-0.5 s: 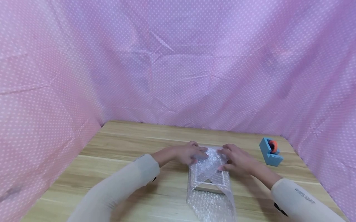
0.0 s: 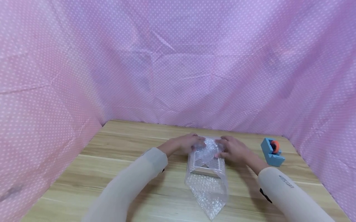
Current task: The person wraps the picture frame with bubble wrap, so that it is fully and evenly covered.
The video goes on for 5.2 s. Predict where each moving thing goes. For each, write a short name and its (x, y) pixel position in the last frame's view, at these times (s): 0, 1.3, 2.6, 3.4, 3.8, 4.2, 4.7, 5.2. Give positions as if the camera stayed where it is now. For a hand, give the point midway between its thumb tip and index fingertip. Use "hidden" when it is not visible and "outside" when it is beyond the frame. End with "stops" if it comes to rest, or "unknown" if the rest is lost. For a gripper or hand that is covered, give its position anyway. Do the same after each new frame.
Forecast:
wooden picture frame: (207, 158) (204, 147) (205, 148) (206, 150) (206, 150) stops
bubble wrap sheet: (207, 173) (205, 160) (205, 147) (206, 149) (206, 149) stops
right hand: (215, 148) (213, 142) (219, 157) (218, 156) (212, 145) (210, 145) stops

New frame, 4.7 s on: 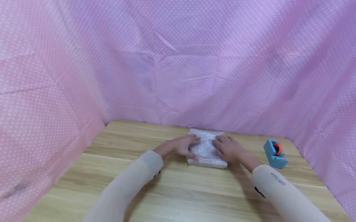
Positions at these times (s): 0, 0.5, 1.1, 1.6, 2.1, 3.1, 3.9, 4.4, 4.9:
right hand: (212, 146) (212, 147) (213, 147) (213, 147) (219, 143) (291, 152) (284, 157) unknown

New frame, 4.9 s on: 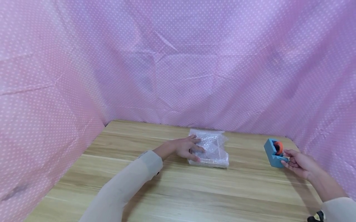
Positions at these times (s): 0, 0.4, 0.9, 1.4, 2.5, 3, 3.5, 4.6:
strip of clear tape: hidden hidden hidden (284, 160) (283, 161) (282, 161) hidden (230, 150)

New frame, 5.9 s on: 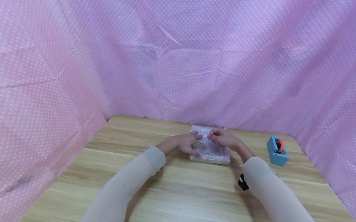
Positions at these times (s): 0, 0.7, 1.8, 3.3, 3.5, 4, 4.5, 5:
strip of clear tape: (209, 139) (209, 141) (207, 142) (215, 135) (216, 134) (214, 139) stops
right hand: (209, 139) (210, 143) (210, 144) (212, 137) (214, 132) (211, 142) (216, 143) (213, 145)

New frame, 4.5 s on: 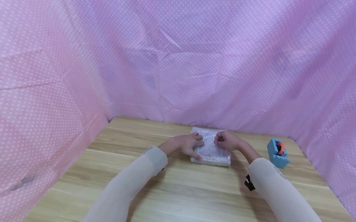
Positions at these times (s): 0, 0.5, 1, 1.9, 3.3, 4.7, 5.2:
left hand: (203, 153) (203, 153) (203, 154) (205, 157) (208, 158) stops

